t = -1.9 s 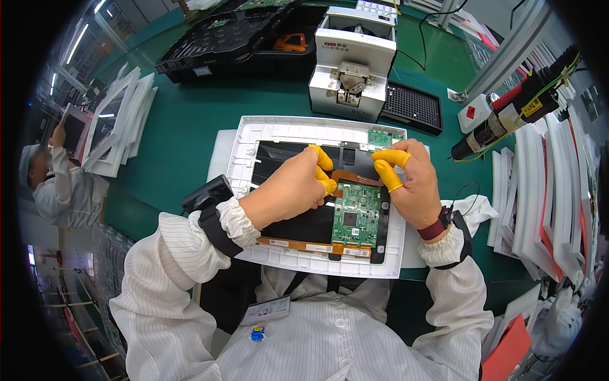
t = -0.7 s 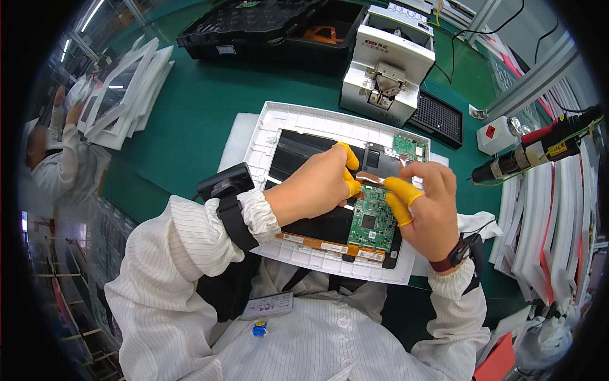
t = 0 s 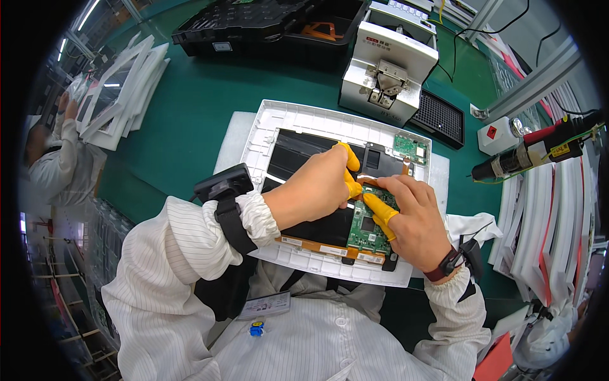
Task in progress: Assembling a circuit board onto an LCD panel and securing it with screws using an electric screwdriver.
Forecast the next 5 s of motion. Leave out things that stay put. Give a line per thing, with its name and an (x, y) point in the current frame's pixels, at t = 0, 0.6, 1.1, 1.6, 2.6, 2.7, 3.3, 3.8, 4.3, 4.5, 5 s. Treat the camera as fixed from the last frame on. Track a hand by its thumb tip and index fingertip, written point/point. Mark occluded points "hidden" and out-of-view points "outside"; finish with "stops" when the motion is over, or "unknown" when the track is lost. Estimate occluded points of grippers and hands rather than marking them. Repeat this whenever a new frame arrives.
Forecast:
left hand: (350, 187)/(346, 167) (352, 185)/(345, 170) (382, 147)/(380, 138) (383, 150)/(385, 142) (369, 165)/(390, 158) (370, 165)/(390, 158) (365, 167)/(389, 158) (364, 165)/(389, 161) (364, 165)/(389, 161) (363, 167)/(390, 160) (359, 173)/(390, 158)
right hand: (390, 222)/(382, 210) (422, 203)/(420, 185) (408, 198)/(406, 181) (403, 202)/(398, 180) (403, 202)/(400, 182) (403, 202)/(400, 182) (404, 198)/(406, 190) (403, 200)/(403, 184) (403, 197)/(403, 187) (401, 200)/(399, 179) (402, 200)/(403, 188)

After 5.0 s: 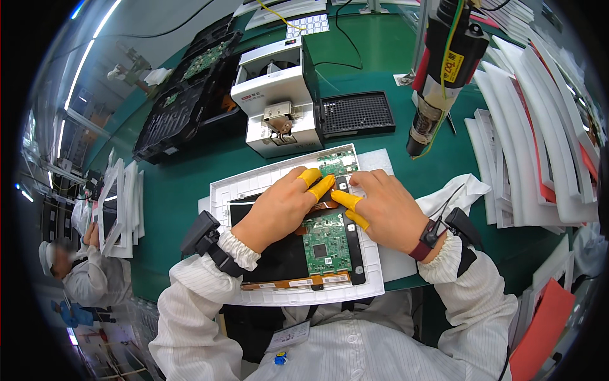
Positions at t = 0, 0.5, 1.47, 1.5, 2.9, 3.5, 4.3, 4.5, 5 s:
white-framed LCD panel with green circuit boards: (295, 230) (295, 230) (295, 230) (295, 230) (295, 230) (295, 230) (288, 232) (301, 224) (281, 242)
white foam sheet: (304, 227) (304, 227) (304, 227) (304, 227) (304, 227) (304, 227) (296, 229) (308, 221) (293, 237)
orange flex ribbon cable: (325, 205) (325, 205) (335, 203) (336, 203) (323, 205) (326, 206) (305, 220) stops
left hand: (307, 207)/(328, 179) (307, 205)/(330, 182) (313, 208)/(324, 192) (313, 208)/(325, 192) (299, 188)/(319, 167) (288, 229)/(303, 212) (214, 257)/(207, 247) (229, 250)/(220, 240) (206, 272)/(204, 250)
right hand: (355, 212)/(352, 200) (355, 212)/(351, 200) (363, 179)/(352, 171) (363, 179)/(352, 172) (360, 185)/(350, 177) (358, 197)/(343, 190) (402, 230)/(417, 204) (405, 224)/(423, 206) (418, 254)/(425, 239)

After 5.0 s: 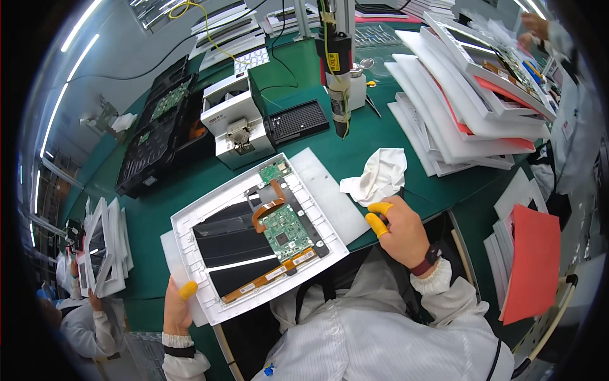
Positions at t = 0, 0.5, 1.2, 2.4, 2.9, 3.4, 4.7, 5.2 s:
white-framed LCD panel with green circuit boards: (257, 238) (252, 239) (254, 236) (254, 236) (254, 236) (254, 236) (293, 245) (534, 263)
white foam sheet: (266, 236) (260, 234) (265, 231) (265, 231) (265, 231) (265, 231) (305, 238) (516, 257)
red foam sheet: (531, 264) (531, 264) (539, 266) (60, 204) (81, 261) (72, 271) stops
left hand: (195, 279)/(190, 263) (190, 280)/(192, 271) (188, 264)/(190, 261) (84, 253)/(85, 251) (92, 255)/(91, 257) (85, 261)/(89, 257) (202, 263)/(197, 238) (515, 232)/(514, 205)
right hand: (375, 219)/(377, 205) (368, 218)/(373, 216) (507, 308)/(492, 289) (286, 363)/(283, 341) (303, 322)/(301, 308) (360, 291)/(359, 286) (375, 282)/(395, 255) (546, 327)/(552, 317)

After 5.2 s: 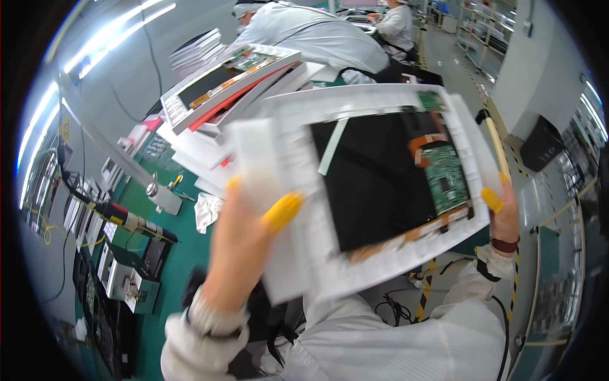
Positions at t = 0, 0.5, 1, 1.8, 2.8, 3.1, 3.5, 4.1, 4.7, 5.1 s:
white-framed LCD panel with green circuit boards: (381, 181) (399, 143) (399, 147) hidden hidden hidden hidden hidden hidden hidden
white foam sheet: (369, 190) (397, 147) (396, 150) hidden hidden hidden hidden hidden hidden hidden
white-framed LCD panel without circuit board: hidden hidden hidden hidden hidden hidden outside outside (169, 343) (170, 334)
left hand: (297, 201)/(282, 180) (351, 136)/(337, 120) (350, 143)/(331, 128) (226, 258)/(214, 242) unknown
right hand: (488, 188)/(486, 172) (473, 175)/(476, 169) (475, 176)/(476, 174) (260, 242)/(264, 259) (237, 319)/(241, 312) (228, 329)/(231, 323) (193, 356)/(185, 348) (193, 287)/(193, 290) (214, 281)/(210, 269) (224, 284)/(216, 261)

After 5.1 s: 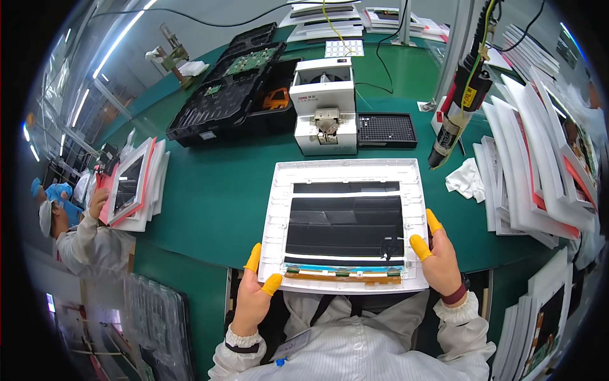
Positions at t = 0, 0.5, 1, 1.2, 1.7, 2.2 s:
white-framed LCD panel without circuit board: (344, 227) (327, 227) (306, 279) (306, 286) (246, 310) (243, 251)
left hand: (281, 275)/(263, 246) (299, 299)/(266, 249) (304, 281)/(275, 241) (302, 278)/(272, 238) (308, 283)/(272, 236) (276, 259)/(269, 237)
right hand: (413, 239)/(427, 214) (398, 287)/(428, 228) (408, 277)/(429, 226) (408, 272)/(428, 228) (439, 234)/(443, 212) (466, 239)/(464, 224)

